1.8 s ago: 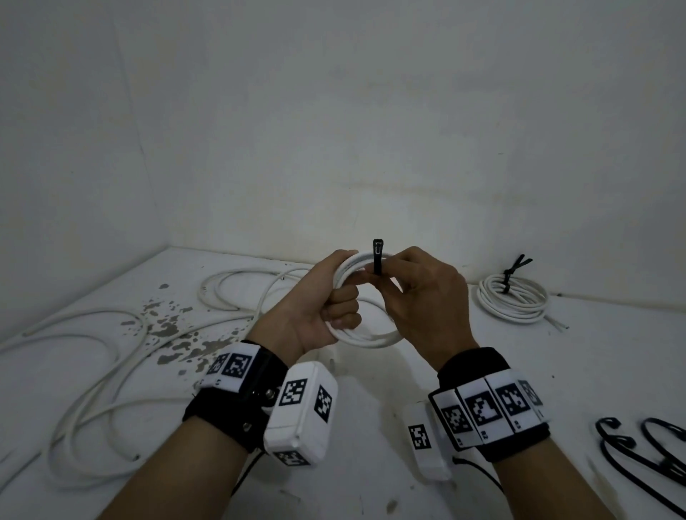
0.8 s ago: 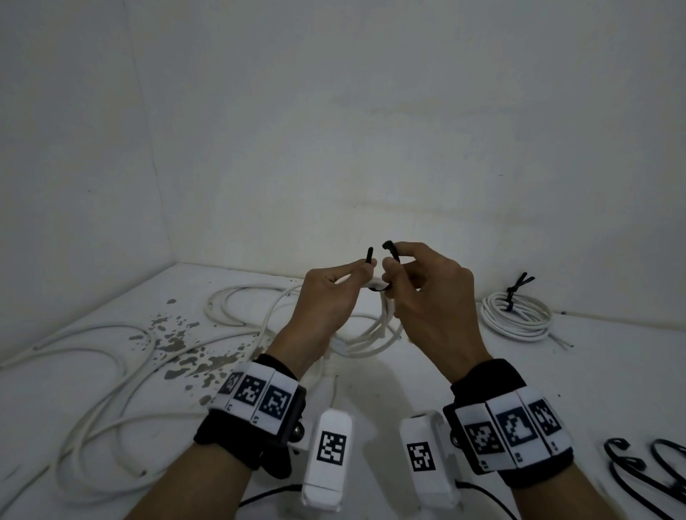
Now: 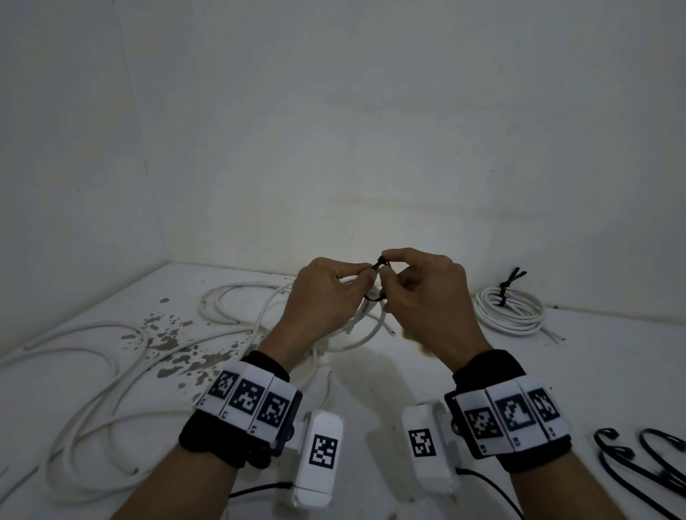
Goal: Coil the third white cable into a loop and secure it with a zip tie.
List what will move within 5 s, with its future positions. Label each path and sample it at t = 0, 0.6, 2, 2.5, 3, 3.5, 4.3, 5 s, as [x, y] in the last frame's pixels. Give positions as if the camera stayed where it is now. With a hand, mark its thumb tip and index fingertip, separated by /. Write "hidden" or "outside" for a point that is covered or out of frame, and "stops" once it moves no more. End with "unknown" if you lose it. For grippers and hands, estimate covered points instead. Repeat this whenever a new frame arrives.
coiled white cable: [354, 316] [361, 320] [353, 307] [351, 306] [365, 293] [385, 276] [372, 293] [395, 293]
black zip tie: [378, 274] [381, 284] [387, 282] [377, 272] [364, 249] [390, 221] [381, 249] [439, 259]
left hand: [369, 265]/[382, 270] [379, 263]/[391, 281] [371, 240]/[380, 258] [364, 238]/[380, 261] [347, 226]/[355, 258] [341, 214]/[373, 251] [350, 237]/[333, 274] [356, 244]/[371, 296]
right hand: [385, 266]/[378, 257] [388, 259]/[389, 266] [384, 277]/[376, 287] [382, 273]/[386, 281] [408, 229]/[400, 256] [447, 225]/[417, 272] [402, 261]/[414, 288] [426, 244]/[424, 258]

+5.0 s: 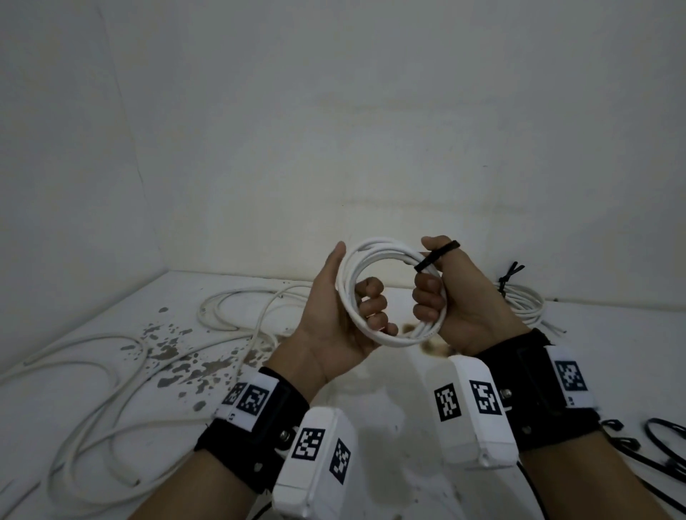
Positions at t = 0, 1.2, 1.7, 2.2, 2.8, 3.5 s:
coiled white cable: [391, 292] [396, 306] [395, 315] [396, 311] [402, 294] [394, 287]
black zip tie: [433, 256] [422, 262] [416, 270] [411, 263] [409, 241] [389, 235]
left hand: [350, 245]/[367, 296] [371, 261]/[388, 282] [373, 276]/[382, 292] [374, 255]/[366, 290] [371, 247]/[380, 274] [362, 243]/[352, 281]
right hand: [420, 241]/[419, 256] [413, 240]/[415, 262] [402, 245]/[416, 270] [425, 238]/[412, 260] [420, 227]/[422, 256] [468, 232]/[426, 259]

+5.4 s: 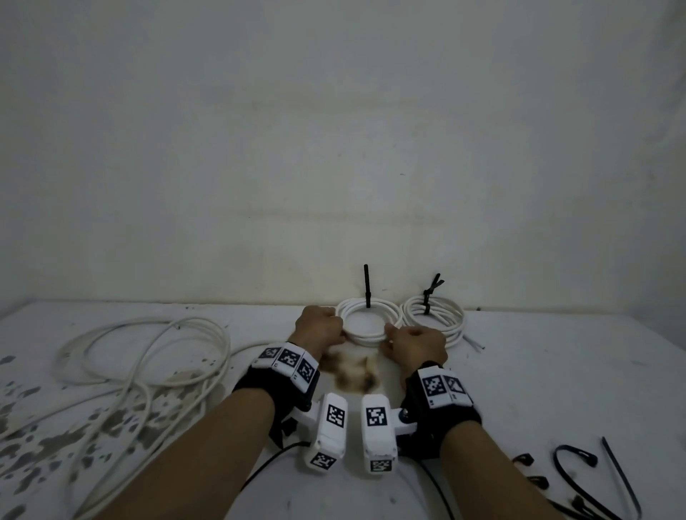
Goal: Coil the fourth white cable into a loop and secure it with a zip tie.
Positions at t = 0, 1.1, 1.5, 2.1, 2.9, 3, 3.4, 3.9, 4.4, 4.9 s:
coiled white cable: [368, 319] [344, 334] stops
long white cable: [161, 402] [161, 402] [161, 402] [116, 282] [190, 199] [202, 199] [177, 319] [219, 231] [254, 230] [227, 211]
left hand: [344, 322]/[343, 320] [136, 333]/[142, 337] [13, 448]/[38, 427] [53, 364]/[77, 313] [227, 361]/[233, 366] [232, 335]/[244, 366] [216, 280]/[205, 302] [130, 400]/[137, 402] [199, 451]/[226, 448] [17, 280]/[65, 291]
right hand: [383, 322]/[390, 333] [197, 442]/[226, 437] outside/[98, 472] outside [231, 145]/[188, 148] [272, 175]/[265, 174] [214, 306]/[191, 211] [246, 113]/[252, 133] [286, 191]/[272, 183] [347, 229]/[339, 247]

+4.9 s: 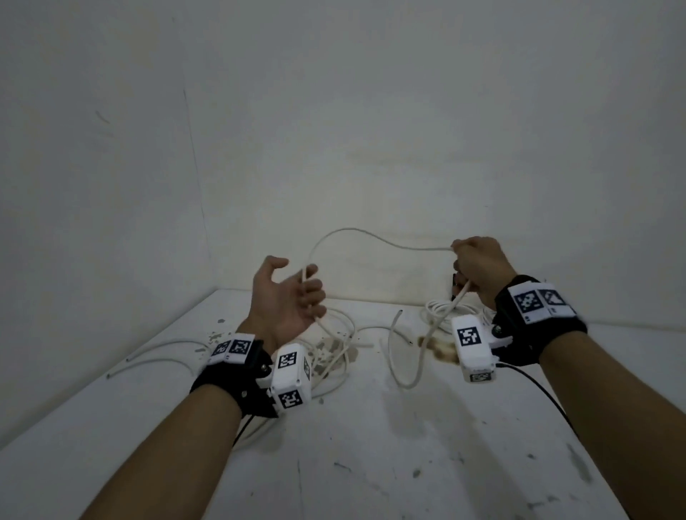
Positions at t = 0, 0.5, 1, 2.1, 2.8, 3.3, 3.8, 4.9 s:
long white cable: [364, 233] [361, 323] [374, 309] [383, 294] [320, 268] [315, 279] [309, 271] [368, 310]
left hand: [297, 264]/[312, 272] [305, 237]/[314, 229] [379, 286]/[393, 293] [373, 275]/[354, 300] [291, 247]/[285, 261] [290, 254]/[274, 271] [272, 255]/[257, 267] [382, 285]/[382, 304]
right hand: [455, 245]/[448, 256] [397, 334]/[419, 354] [383, 300]/[392, 313] [428, 260]/[433, 277] [401, 294]/[410, 328] [420, 287]/[434, 319] [396, 305]/[411, 335] [374, 306]/[389, 302]

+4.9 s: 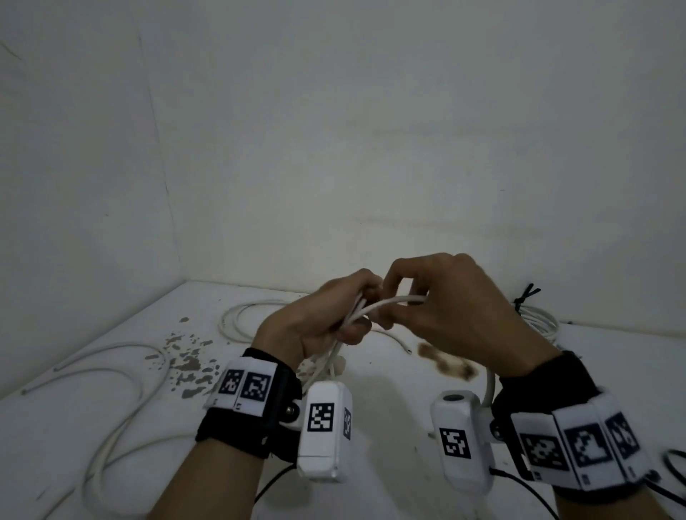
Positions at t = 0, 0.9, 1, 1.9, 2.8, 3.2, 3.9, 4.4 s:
long white cable: [359, 314] [374, 285] [374, 289] [391, 293] [344, 320] [358, 294] [375, 293] [342, 268]
left hand: [379, 282]/[378, 308] [366, 259]/[339, 292] [356, 250]/[333, 285] [396, 276]/[375, 308] [334, 252]/[320, 276] [339, 244]/[319, 275] [382, 255]/[362, 299] [313, 229]/[296, 257]
right hand: [367, 311]/[388, 306] [427, 250]/[409, 269] [432, 248]/[407, 264] [474, 228]/[457, 255] [434, 281]/[438, 304] [386, 296]/[385, 253] [403, 256]/[406, 273] [375, 334]/[386, 340]

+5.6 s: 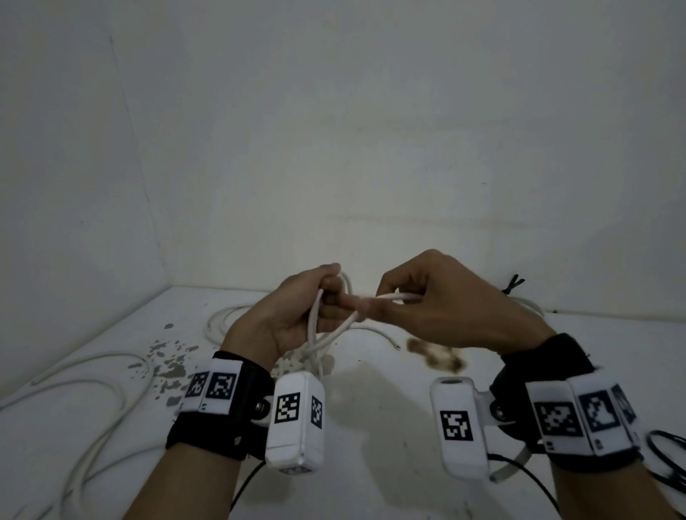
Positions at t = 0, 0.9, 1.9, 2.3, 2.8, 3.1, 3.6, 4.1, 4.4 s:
long white cable: [334, 311] [349, 287] [307, 287] [314, 284] [328, 285] [322, 279] [339, 292] [320, 297] [331, 293]
left hand: [339, 266]/[328, 287] [327, 245]/[305, 275] [267, 253]/[253, 272] [285, 243]/[289, 255] [302, 241]/[306, 257] [293, 228]/[284, 249] [321, 239]/[310, 257] [308, 241]/[311, 260] [329, 241]/[337, 266]
right hand: [354, 303]/[383, 328] [410, 264]/[416, 272] [333, 297]/[356, 325] [317, 297]/[311, 267] [317, 294]/[313, 285] [351, 258]/[365, 258] [353, 272]/[365, 243] [329, 297]/[333, 298] [335, 283]/[340, 285]

